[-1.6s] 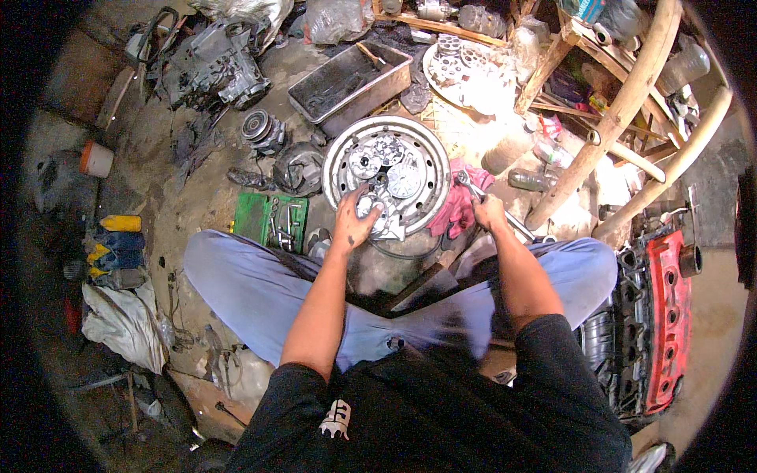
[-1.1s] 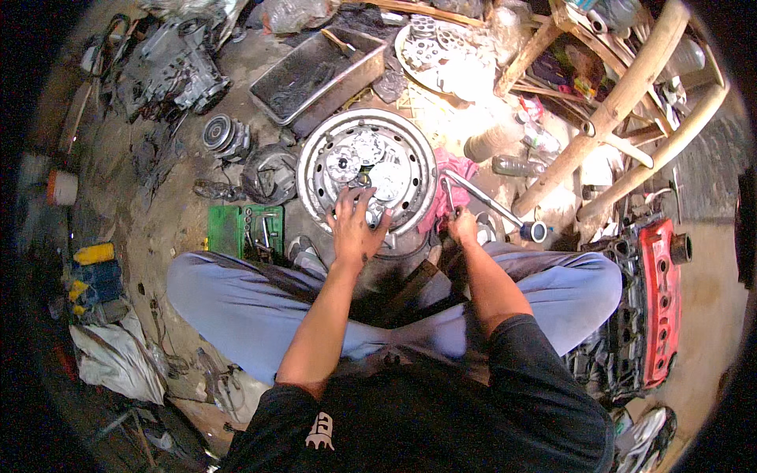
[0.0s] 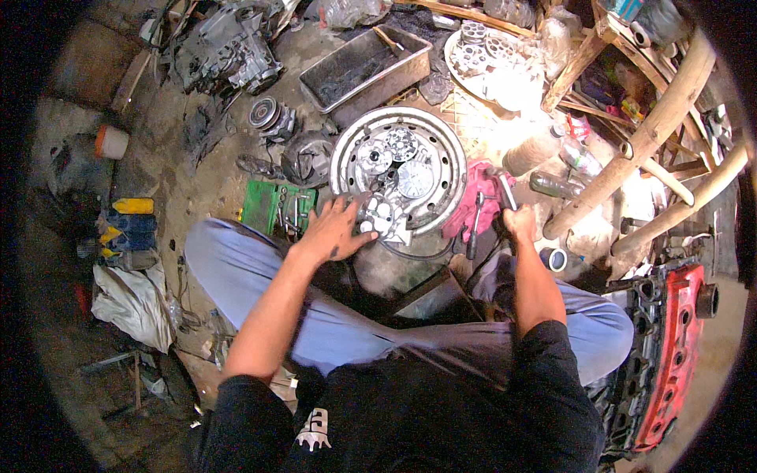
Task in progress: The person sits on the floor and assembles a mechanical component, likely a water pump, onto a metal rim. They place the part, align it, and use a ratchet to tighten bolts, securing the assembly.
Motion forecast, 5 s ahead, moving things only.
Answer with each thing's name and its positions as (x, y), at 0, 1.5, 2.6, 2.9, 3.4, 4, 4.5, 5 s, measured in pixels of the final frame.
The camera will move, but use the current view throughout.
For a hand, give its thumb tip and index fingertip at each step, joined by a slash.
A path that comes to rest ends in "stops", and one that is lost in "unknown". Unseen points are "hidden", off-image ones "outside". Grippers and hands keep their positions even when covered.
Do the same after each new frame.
silver cylindrical pump body: (382, 220) (393, 219) stops
hammer with metal pipe handle: (510, 201) (254, 167) (344, 203) (327, 200) (339, 206) (344, 210) stops
left hand: (373, 236)/(362, 191) (394, 243)/(381, 189) stops
right hand: (512, 212)/(518, 211) (431, 177)/(428, 153) (432, 211)/(421, 190) (430, 210)/(420, 187) (431, 211)/(422, 191) (431, 211)/(424, 191) (434, 211)/(426, 192) (433, 211)/(424, 186)

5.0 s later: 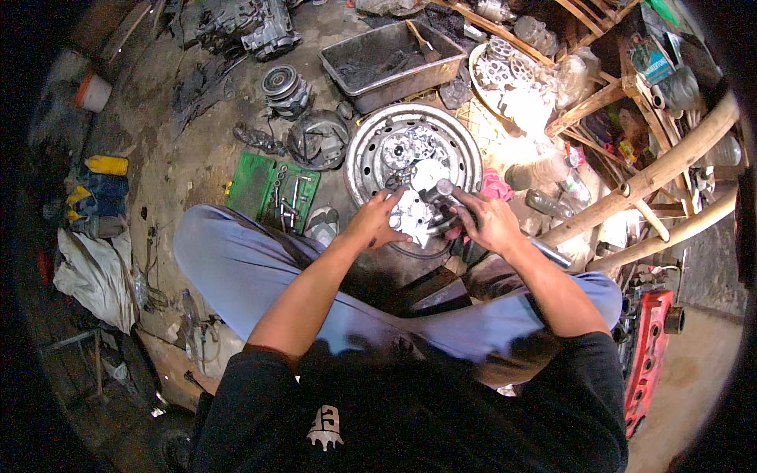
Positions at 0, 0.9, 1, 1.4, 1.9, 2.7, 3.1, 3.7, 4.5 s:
hammer with metal pipe handle: (479, 212) (485, 230) (486, 232) (484, 223) (479, 230) (480, 226) stops
right hand: (456, 216)/(450, 190) (461, 227)/(458, 207) (459, 228)/(458, 207) (463, 219)/(464, 202) (455, 222)/(452, 200) (456, 217)/(455, 196) (458, 220)/(459, 206) stops

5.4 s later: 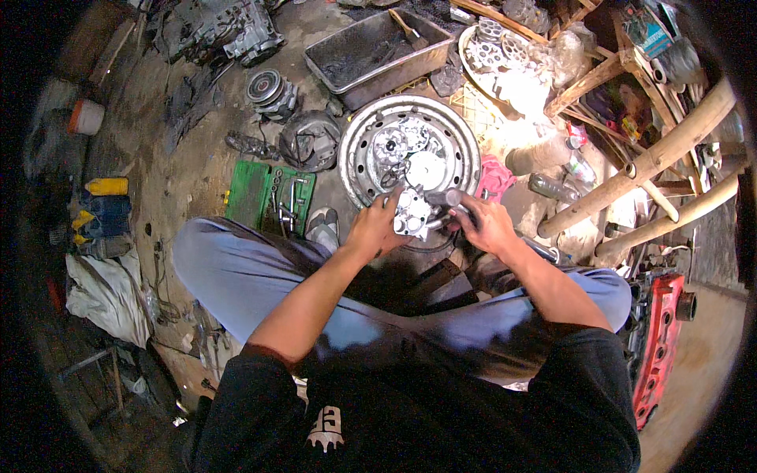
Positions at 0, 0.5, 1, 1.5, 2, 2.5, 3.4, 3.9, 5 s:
hammer with metal pipe handle: (483, 219) (483, 221) (483, 222) (481, 221) (487, 203) (494, 190) (487, 179) (494, 186) (478, 223)
left hand: (407, 240)/(396, 187) (407, 241)/(396, 187) (408, 241)/(396, 186) (407, 241)/(396, 188) (397, 193)/(382, 179) (374, 154)/(367, 145) (377, 172)/(385, 161) (372, 148)/(366, 147) (395, 184)/(399, 187)
right hand: (454, 214)/(455, 200) (454, 215)/(453, 198) (454, 216)/(454, 200) (453, 218)/(453, 200) (473, 196)/(477, 180) (482, 184)/(486, 170) (474, 174)/(480, 166) (482, 179)/(485, 169) (453, 222)/(455, 207)

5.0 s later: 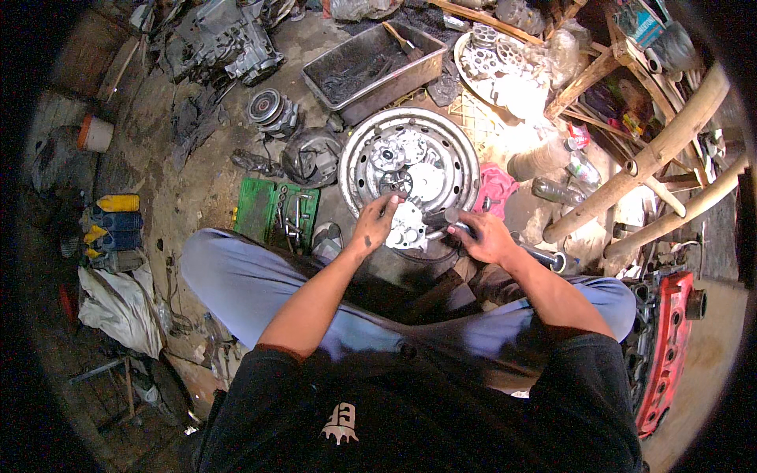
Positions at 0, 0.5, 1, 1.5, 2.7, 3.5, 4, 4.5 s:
chrome ratchet wrench: (485, 209) (485, 209) (485, 209) (485, 209) (485, 209) (482, 227) (497, 226) (263, 382)
hammer with metal pipe handle: (479, 232) (478, 235) (481, 229) (479, 231) (518, 213) (501, 242) stops
left hand: (395, 196)/(400, 199) (393, 197)/(400, 200) (392, 197)/(397, 199) (392, 197)/(398, 198) (411, 222)/(406, 193) (405, 250)/(395, 200) (403, 245)/(399, 195) (408, 244)/(402, 193)
right hand: (453, 231)/(455, 217) (456, 232)/(457, 216) (457, 228)/(458, 213) (452, 227)/(454, 211) (509, 216)/(507, 187) (476, 218)/(481, 217) (492, 209)/(493, 217) (466, 219)/(464, 223)

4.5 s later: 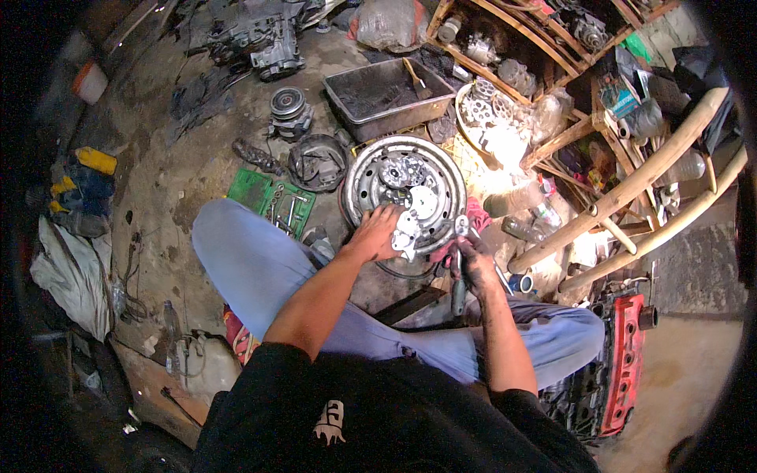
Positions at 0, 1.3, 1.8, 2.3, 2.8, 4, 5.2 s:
silver cylindrical pump body: (405, 233) (403, 230) (402, 230) (401, 230) (401, 231) (400, 215) (400, 215)
chrome ratchet wrench: (459, 260) (365, 235) (451, 266) (469, 241) (440, 187) (436, 230) (431, 204)
left hand: (400, 253)/(402, 207) (398, 249)/(401, 207) (400, 252)/(400, 206) (396, 252)/(396, 204) (399, 247)/(400, 208) (447, 251)/(445, 252) (439, 237)/(437, 249)
right hand: (461, 233)/(456, 238) (427, 225)/(423, 231) (429, 224)/(427, 229) (426, 232)/(412, 248) (432, 239)/(421, 264) (417, 315)/(419, 304) (409, 266)/(405, 269)

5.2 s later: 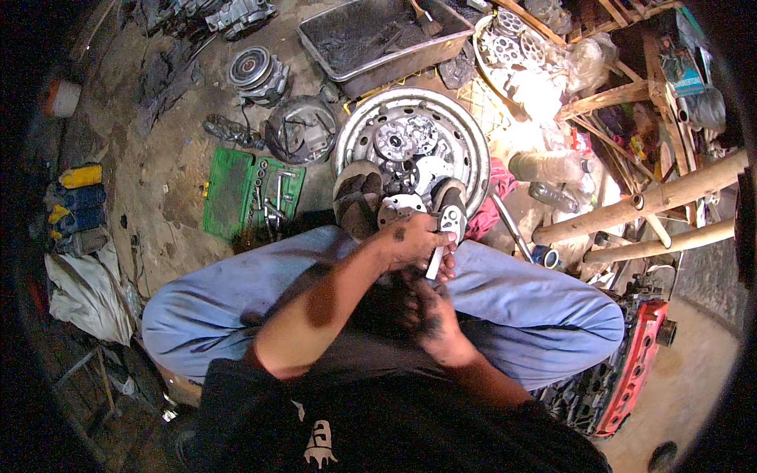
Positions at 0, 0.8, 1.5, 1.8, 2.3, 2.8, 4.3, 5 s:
chrome ratchet wrench: (436, 258) (452, 271) (454, 265) (448, 264) (446, 250) (457, 252) (470, 246) (463, 248)
left hand: (454, 236)/(451, 249) (475, 225)/(458, 241) (475, 218)/(462, 231) (473, 219)/(459, 235) (467, 206)/(458, 215) (471, 206)/(462, 222) (474, 203)/(473, 215) (455, 198)/(457, 216)
right hand: (414, 276)/(410, 278) (419, 314)/(428, 300) (425, 306)/(429, 297) (415, 303)/(416, 300) (423, 268)/(429, 273) (431, 285)/(437, 283) (458, 292)/(460, 274) (448, 279)/(449, 270)

